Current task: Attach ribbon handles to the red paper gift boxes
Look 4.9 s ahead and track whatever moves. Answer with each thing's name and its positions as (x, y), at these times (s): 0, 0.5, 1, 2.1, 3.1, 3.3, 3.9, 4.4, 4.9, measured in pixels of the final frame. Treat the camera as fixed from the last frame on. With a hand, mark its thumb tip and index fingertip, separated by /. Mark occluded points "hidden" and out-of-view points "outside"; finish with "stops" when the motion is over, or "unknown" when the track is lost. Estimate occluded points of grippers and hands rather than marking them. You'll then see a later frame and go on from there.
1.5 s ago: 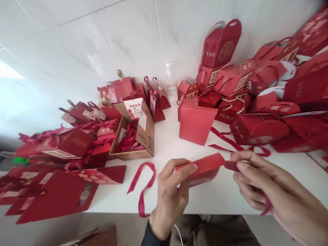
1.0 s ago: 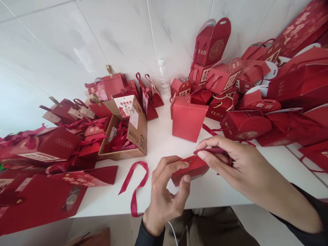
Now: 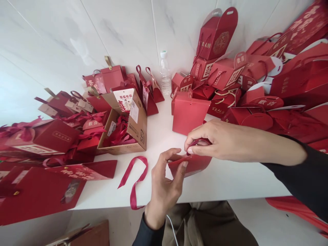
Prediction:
short red handle strap: (201, 143) (198, 143) (197, 144) (195, 142) (208, 152) (209, 154) (207, 161) (204, 152) (198, 151)
left hand: (184, 162)/(180, 151) (184, 162)/(180, 152) (184, 162)/(180, 152) (183, 162)/(178, 149) (184, 160)/(193, 152) (185, 158)/(191, 153) (187, 158)/(190, 151) (188, 156)/(192, 155) (190, 156)/(192, 154)
right hand: (189, 148)/(190, 157) (188, 149)/(191, 158) (189, 147)/(194, 158) (190, 150)/(182, 158) (205, 154)/(197, 147) (213, 157)/(212, 156) (213, 173)/(219, 179) (205, 162)/(206, 163) (198, 161)/(199, 158)

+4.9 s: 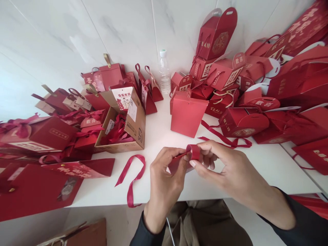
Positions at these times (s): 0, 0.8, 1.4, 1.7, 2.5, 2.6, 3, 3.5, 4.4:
short red handle strap: (194, 150) (193, 148) (193, 147) (194, 146) (194, 149) (194, 149) (197, 149) (197, 150) (204, 146)
right hand: (195, 159)/(195, 157) (194, 155)/(197, 158) (195, 154)/(199, 156) (196, 152)/(198, 156) (194, 156)/(194, 155) (193, 155)/(193, 155) (195, 155)/(196, 158) (195, 155)/(196, 158) (201, 156)/(199, 157)

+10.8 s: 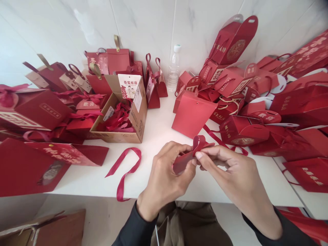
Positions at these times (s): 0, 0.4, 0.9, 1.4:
right hand: (198, 154)/(197, 158) (202, 155)/(205, 147) (200, 153)/(203, 148) (201, 150)/(201, 150)

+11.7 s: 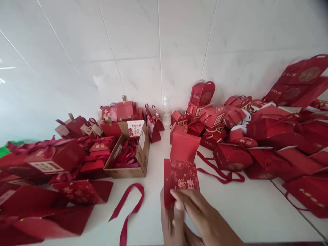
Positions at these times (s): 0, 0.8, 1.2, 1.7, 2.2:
red floral triangular gift box: (181, 180) (183, 198) (183, 201) stops
left hand: (179, 200)/(175, 185) (176, 190)/(179, 191) (131, 171)/(136, 166) (128, 146)/(132, 146) (128, 135)/(127, 137)
right hand: (182, 214)/(171, 195) (187, 186)/(188, 182) (190, 192)/(190, 186) stops

